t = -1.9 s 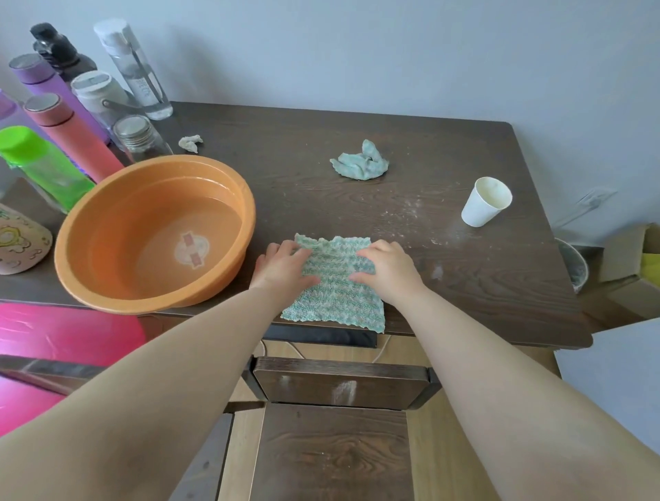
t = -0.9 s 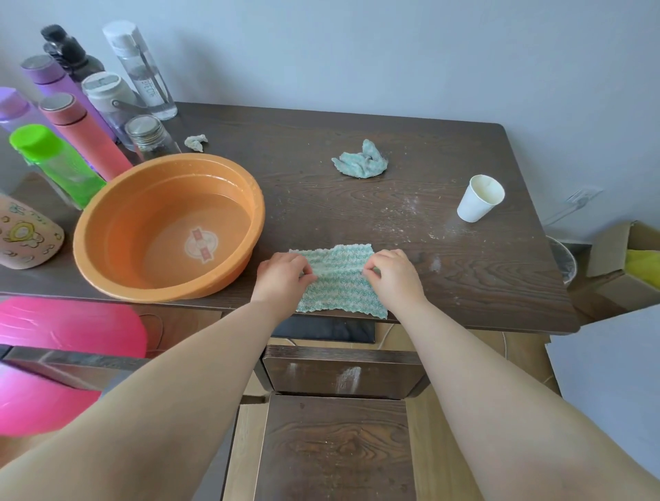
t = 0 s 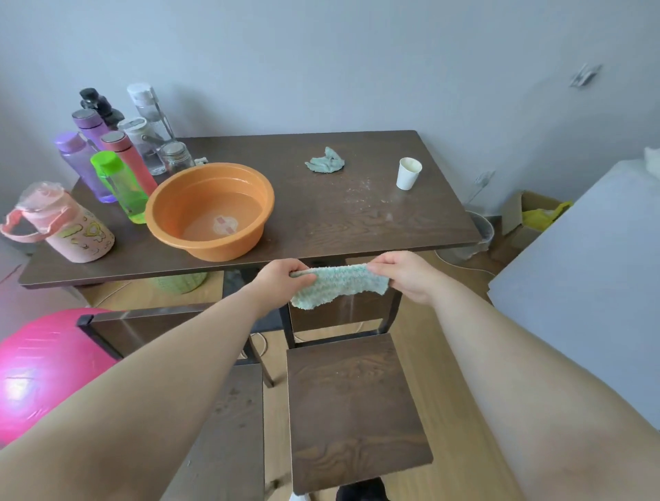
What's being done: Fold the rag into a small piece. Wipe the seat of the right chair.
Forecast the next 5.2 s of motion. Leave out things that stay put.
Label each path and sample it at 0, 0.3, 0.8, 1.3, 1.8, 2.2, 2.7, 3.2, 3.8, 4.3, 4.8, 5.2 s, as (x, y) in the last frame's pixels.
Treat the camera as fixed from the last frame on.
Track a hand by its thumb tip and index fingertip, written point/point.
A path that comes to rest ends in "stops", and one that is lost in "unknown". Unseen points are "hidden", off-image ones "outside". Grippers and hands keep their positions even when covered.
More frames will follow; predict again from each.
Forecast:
green and white zigzag rag: (338, 283) (346, 307) (371, 331) (373, 335) (368, 337) (370, 336) (367, 347) (362, 350) (362, 352) (367, 369) (366, 360) (392, 348)
left hand: (316, 273)/(312, 278) (320, 292)/(317, 296) (365, 311)/(363, 313) (328, 292)/(363, 318) (325, 294)/(362, 321) (345, 313)/(349, 321) (356, 334)/(351, 333) (356, 332)/(345, 335) (352, 343)/(349, 342) (352, 365)/(352, 361) (344, 366)/(343, 359) (309, 379)/(307, 376)
right hand: (367, 266)/(365, 269) (374, 288)/(372, 294) (376, 310)/(371, 313) (370, 320)/(369, 315) (367, 331)/(367, 315) (373, 331)/(371, 315) (375, 340)/(367, 326) (377, 323)/(361, 337) (369, 345)/(364, 339) (373, 364)/(371, 359) (372, 354)/(370, 351) (396, 344)/(394, 340)

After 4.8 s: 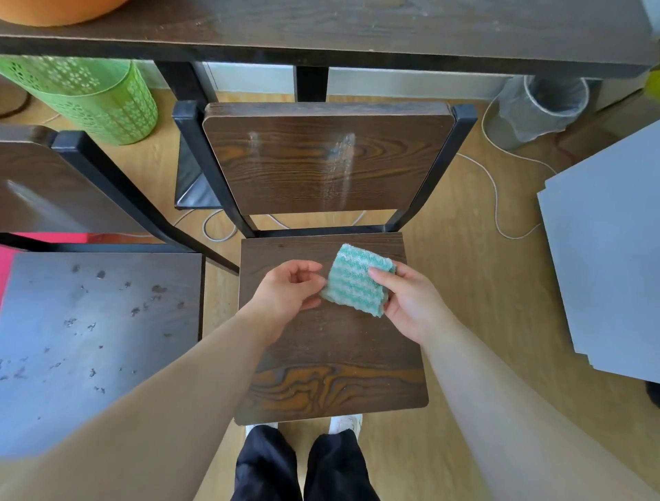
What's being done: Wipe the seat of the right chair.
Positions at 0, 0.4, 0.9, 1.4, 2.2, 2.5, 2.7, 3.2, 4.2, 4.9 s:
green and white zigzag rag: (358, 279) (404, 260) (381, 270) (378, 278) (385, 250) (381, 249) (364, 245) (263, 249) (248, 373) (253, 253)
left hand: (320, 283)/(320, 270) (264, 291)/(262, 286) (251, 298)/(245, 288) (258, 294)/(251, 276) (245, 298)/(237, 280) (247, 298)/(237, 279) (242, 299)/(234, 281) (230, 304)/(223, 284) (230, 304)/(220, 289) (224, 302)/(216, 284)
right hand: (370, 272)/(367, 264) (412, 255)/(410, 248) (383, 286)/(380, 274) (374, 274)/(389, 269) (388, 245)/(393, 241) (387, 245)/(391, 239) (370, 244)/(374, 238) (270, 246)/(271, 237) (253, 380)/(249, 374) (262, 245)/(258, 239)

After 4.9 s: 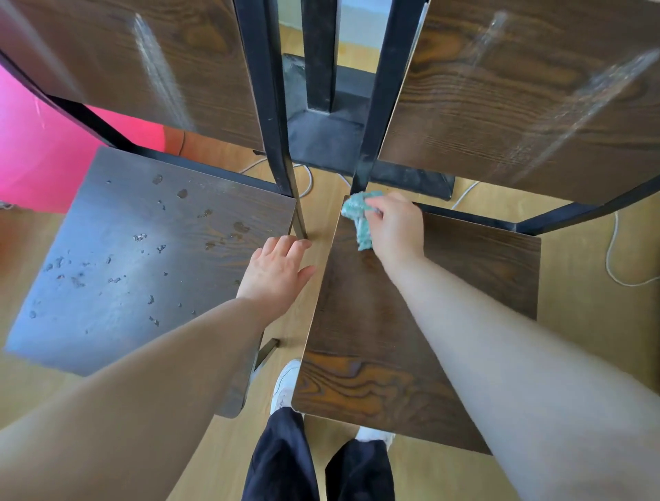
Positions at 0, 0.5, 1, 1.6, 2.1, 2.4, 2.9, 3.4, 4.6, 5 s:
green and white zigzag rag: (360, 215) (345, 214) (332, 316) (388, 317) (411, 211) (397, 232) (360, 353) (363, 395) (391, 357) (373, 419)
left hand: (312, 263)/(305, 240) (313, 269)/(305, 246) (319, 260)/(313, 239) (363, 248)/(356, 214) (359, 249)/(358, 214) (359, 250)/(357, 215) (358, 253)/(356, 217) (360, 251)/(357, 217) (360, 254)/(355, 221) (387, 291)/(388, 257)
right hand: (375, 207)/(369, 199) (356, 207)/(355, 198) (341, 319)/(335, 312) (400, 323)/(392, 313) (424, 202)/(415, 194) (408, 230)/(400, 220) (374, 370)/(364, 351) (376, 416)/(363, 398) (403, 371)/(392, 358) (384, 444)/(373, 419)

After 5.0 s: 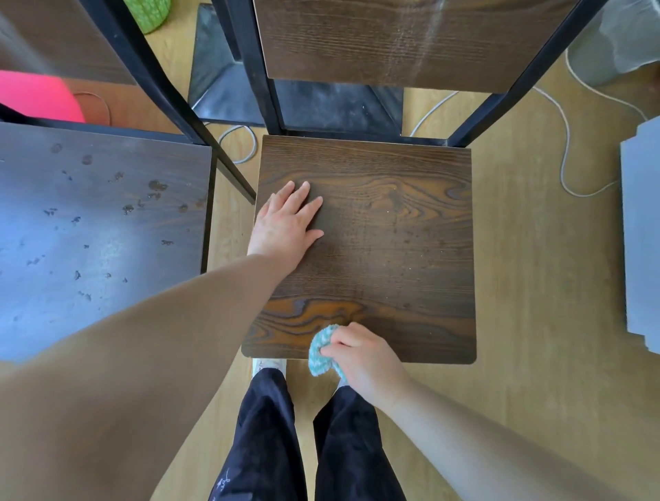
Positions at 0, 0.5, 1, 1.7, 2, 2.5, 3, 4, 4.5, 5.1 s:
green and white zigzag rag: (325, 351) (374, 219) (381, 153) (362, 271) (335, 360) (391, 186) (403, 161) (359, 376) (373, 285) (421, 170)
right hand: (338, 372)/(324, 350) (388, 219)/(380, 214) (387, 143)/(384, 134) (374, 276)/(366, 271) (341, 363)/(335, 359) (405, 186)/(396, 182) (410, 159)/(406, 153) (370, 384)/(361, 374) (383, 293)/(376, 282) (432, 169)/(425, 165)

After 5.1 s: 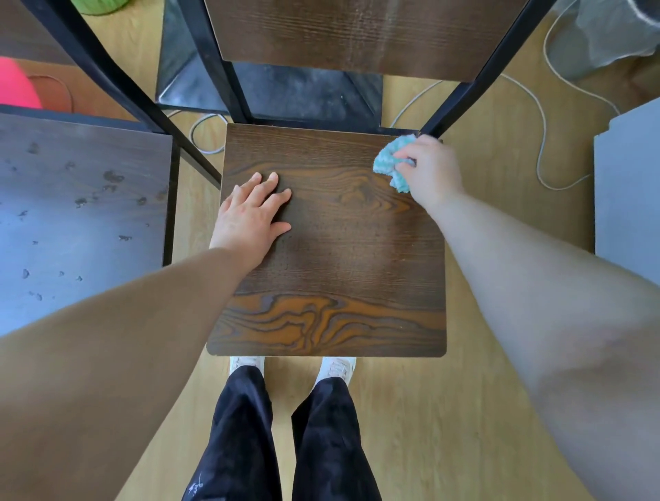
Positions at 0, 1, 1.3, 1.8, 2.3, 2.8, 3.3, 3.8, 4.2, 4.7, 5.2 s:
green and white zigzag rag: (393, 161) (365, 362) (399, 275) (430, 145) (416, 183) (405, 277) (389, 332) (383, 347) (436, 219) (430, 149) (434, 202)
left hand: (286, 219)/(284, 185) (324, 236)/(327, 194) (328, 247)/(335, 204) (328, 245)/(335, 204) (327, 247)/(333, 206) (326, 247)/(333, 207) (329, 251)/(334, 210) (350, 296)/(366, 250) stops
right hand: (404, 161)/(397, 157) (377, 370)/(366, 363) (410, 285)/(401, 277) (446, 147)/(435, 138) (432, 184)/(424, 181) (417, 285)/(406, 277) (400, 341)/(392, 330) (396, 355)/(388, 343) (445, 227)/(440, 213) (433, 157)/(435, 143) (441, 210)/(437, 200)

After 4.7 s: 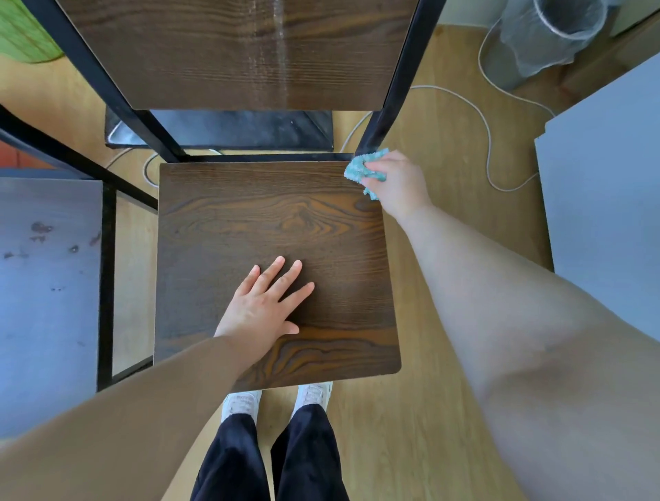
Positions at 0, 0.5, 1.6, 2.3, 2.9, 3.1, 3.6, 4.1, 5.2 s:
green and white zigzag rag: (364, 170) (374, 221) (387, 360) (345, 321) (358, 174) (354, 170) (343, 236) (308, 356) (266, 247)
left hand: (301, 318)/(310, 275) (301, 320)/(312, 276) (299, 320)/(310, 276) (294, 307)/(301, 261) (273, 271)/(269, 225) (273, 271)/(269, 225) (273, 271)/(270, 226) (266, 281)/(262, 239) (237, 256)/(227, 220)
right hand: (366, 178)/(369, 165) (381, 227)/(377, 218) (394, 371)/(391, 358) (348, 328)/(350, 313) (365, 173)/(369, 163) (360, 169)/(368, 156) (352, 244)/(346, 233) (318, 370)/(311, 355) (274, 255)/(265, 247)

